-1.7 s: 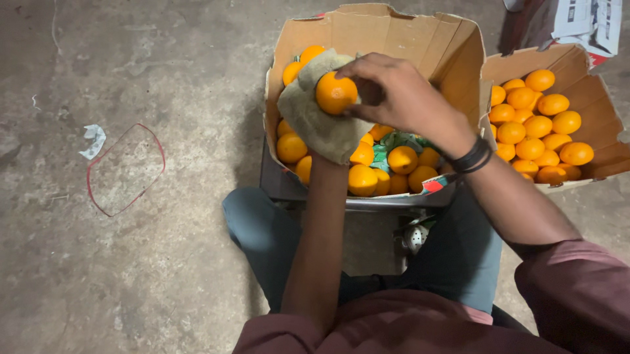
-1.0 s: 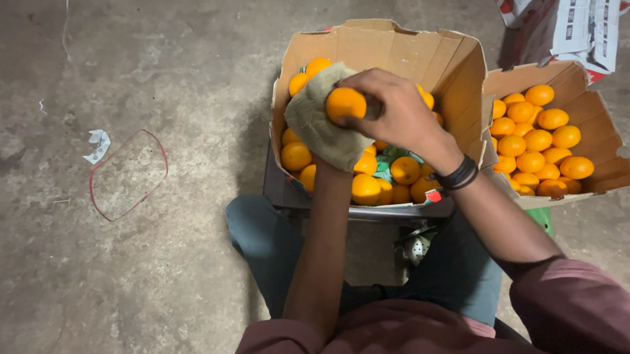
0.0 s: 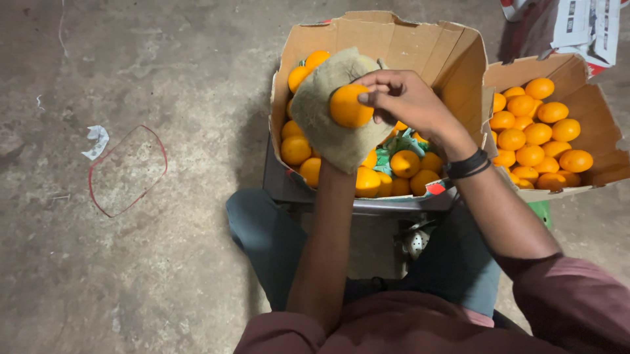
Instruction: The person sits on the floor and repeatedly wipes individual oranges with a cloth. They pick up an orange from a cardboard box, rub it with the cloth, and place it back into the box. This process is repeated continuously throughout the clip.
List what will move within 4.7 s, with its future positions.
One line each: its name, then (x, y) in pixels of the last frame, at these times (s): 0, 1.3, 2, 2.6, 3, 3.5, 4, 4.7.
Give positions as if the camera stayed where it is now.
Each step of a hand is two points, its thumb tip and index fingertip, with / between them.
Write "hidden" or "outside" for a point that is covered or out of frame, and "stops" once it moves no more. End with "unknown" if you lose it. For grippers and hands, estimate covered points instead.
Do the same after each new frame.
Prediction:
orange: (351, 105) (357, 90) (354, 97) (352, 103) (348, 97) (353, 98) (358, 100) (366, 104)
left hand: (351, 101)/(357, 80) (340, 84)/(355, 66) (333, 92)/(356, 76) (346, 97)/(369, 87) unknown
right hand: (361, 100)/(351, 90) (366, 85)/(371, 59) (357, 119)/(364, 76) (361, 114)/(360, 84) (358, 116)/(361, 78) (360, 123)/(362, 83) (366, 118)/(371, 75) (368, 102)/(382, 96)

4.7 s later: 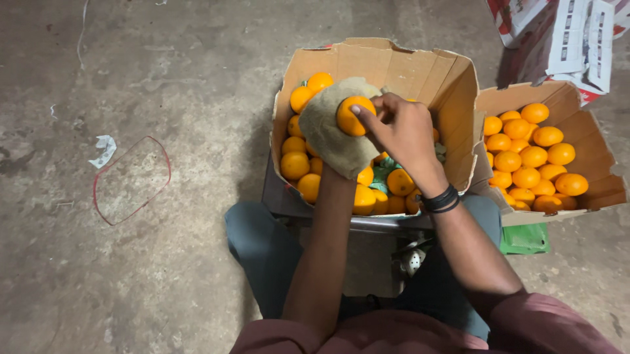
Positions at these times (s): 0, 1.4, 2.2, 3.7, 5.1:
orange: (356, 115) (347, 111) (347, 117) stops
right hand: (358, 113)/(372, 107) (360, 105)/(376, 121) (352, 125)/(368, 101) (351, 134)/(348, 96) (346, 135)/(344, 92)

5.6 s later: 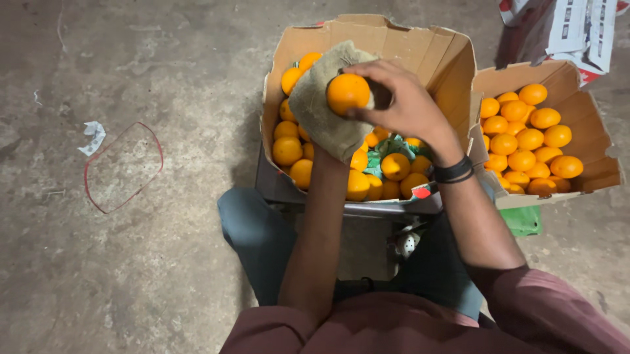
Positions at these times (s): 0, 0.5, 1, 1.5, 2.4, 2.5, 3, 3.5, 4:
grey-green wiping cloth: (330, 105) (333, 104) (344, 100) (339, 101) (300, 104) (297, 103) (310, 112) (346, 126) (344, 132)
orange: (348, 94) (353, 99) (522, 47) hidden hidden hidden hidden (502, 170) (502, 170)
yellowish orange: hidden hidden hidden hidden (341, 150) (337, 147) (367, 81) (363, 107) (363, 117)
left hand: (331, 86)/(345, 67) (337, 87)/(350, 66) (322, 95)/(337, 76) (314, 97)/(332, 78) (286, 110)/(301, 89) (282, 111)/(297, 90) (293, 106)/(309, 88) (327, 105)/(353, 84) (351, 108)/(366, 90)
right hand: (351, 115)/(346, 70) (359, 116)/(353, 74) (509, 75)/(552, 33) (406, 123)/(411, 90) (350, 161)/(347, 136) (341, 165)/(342, 141) (365, 101)/(374, 62) (357, 129)/(363, 86) (366, 128)/(370, 96)

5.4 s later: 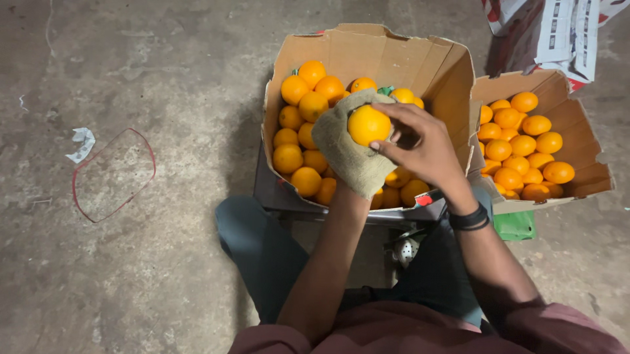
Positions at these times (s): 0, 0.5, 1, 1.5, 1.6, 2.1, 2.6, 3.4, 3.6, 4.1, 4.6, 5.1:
yellowish orange: (369, 126) (364, 125) (365, 124) (368, 129) (368, 127) (361, 125) (359, 122) (363, 133) (364, 130) (362, 131) (368, 132) (363, 137)
right hand: (378, 147)/(377, 109) (375, 139)/(375, 109) (371, 136)/(380, 109) (374, 137)/(379, 108) (377, 151)/(372, 112) (363, 145)/(367, 105) (359, 141)/(368, 100) (366, 135)/(368, 128) (364, 129)/(376, 116) (358, 150)/(364, 113) (368, 124)/(375, 122) (363, 128)/(360, 122)

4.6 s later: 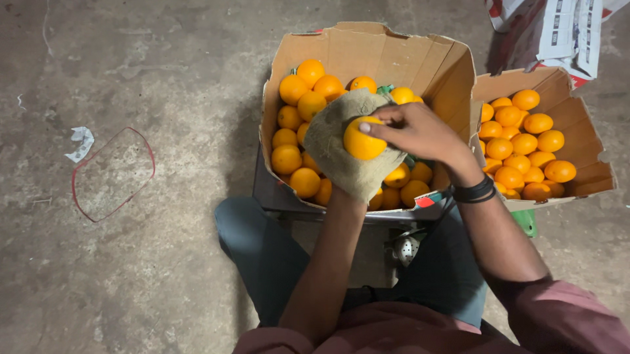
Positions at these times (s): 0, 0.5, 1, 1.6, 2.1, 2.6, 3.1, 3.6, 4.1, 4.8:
yellowish orange: (364, 138) (359, 143) (360, 145) (364, 145) (364, 133) (359, 129) (359, 123) (363, 128) (362, 136) (392, 137)
left hand: (355, 130)/(367, 111) (353, 131)/(366, 113) (353, 129)/(367, 112) (359, 131)/(374, 114) (360, 130)/(373, 111) (344, 126)/(366, 108) (342, 122)/(362, 104) (336, 123)/(358, 108) (337, 125)/(363, 109) (345, 128)/(364, 111)
right hand: (364, 130)/(371, 128) (359, 134)/(356, 128) (358, 147)/(365, 125) (363, 147)/(359, 127) (360, 146)/(363, 112) (353, 149)/(358, 109) (352, 143)/(360, 103) (360, 135)/(364, 107) (362, 125)/(358, 122) (390, 148)/(387, 115)

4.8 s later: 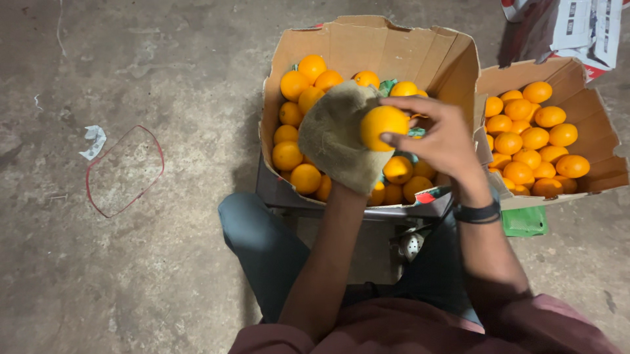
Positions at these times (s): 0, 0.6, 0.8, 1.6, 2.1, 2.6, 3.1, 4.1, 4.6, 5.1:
grey-green wiping cloth: (342, 136) (347, 134) (347, 131) (325, 128) (326, 129) (333, 136) (336, 138) (336, 153) (336, 149) (337, 146)
yellowish orange: (384, 128) (564, 122) (560, 131) (541, 171) stops
orange: hidden hidden hidden hidden (416, 38) (348, 120) (350, 123) (351, 143) (348, 134) (348, 126)
left hand: (342, 118)/(362, 100) (338, 121)/(355, 105) (338, 123)/(353, 107) (325, 114)/(330, 100) (319, 123)/(334, 105) (346, 113)/(365, 96) (340, 117)/(360, 98) (343, 140)/(360, 125) (347, 133)/(365, 119) (338, 125)/(354, 108)
right hand: (386, 139)/(383, 104) (593, 112)/(627, 97) (522, 92)/(537, 71) (348, 121)/(339, 99) (406, 67)/(419, 15) (349, 145)/(345, 105) (364, 127)/(361, 96) (356, 149)/(352, 127) (358, 140)/(358, 120) (353, 149)/(351, 113)

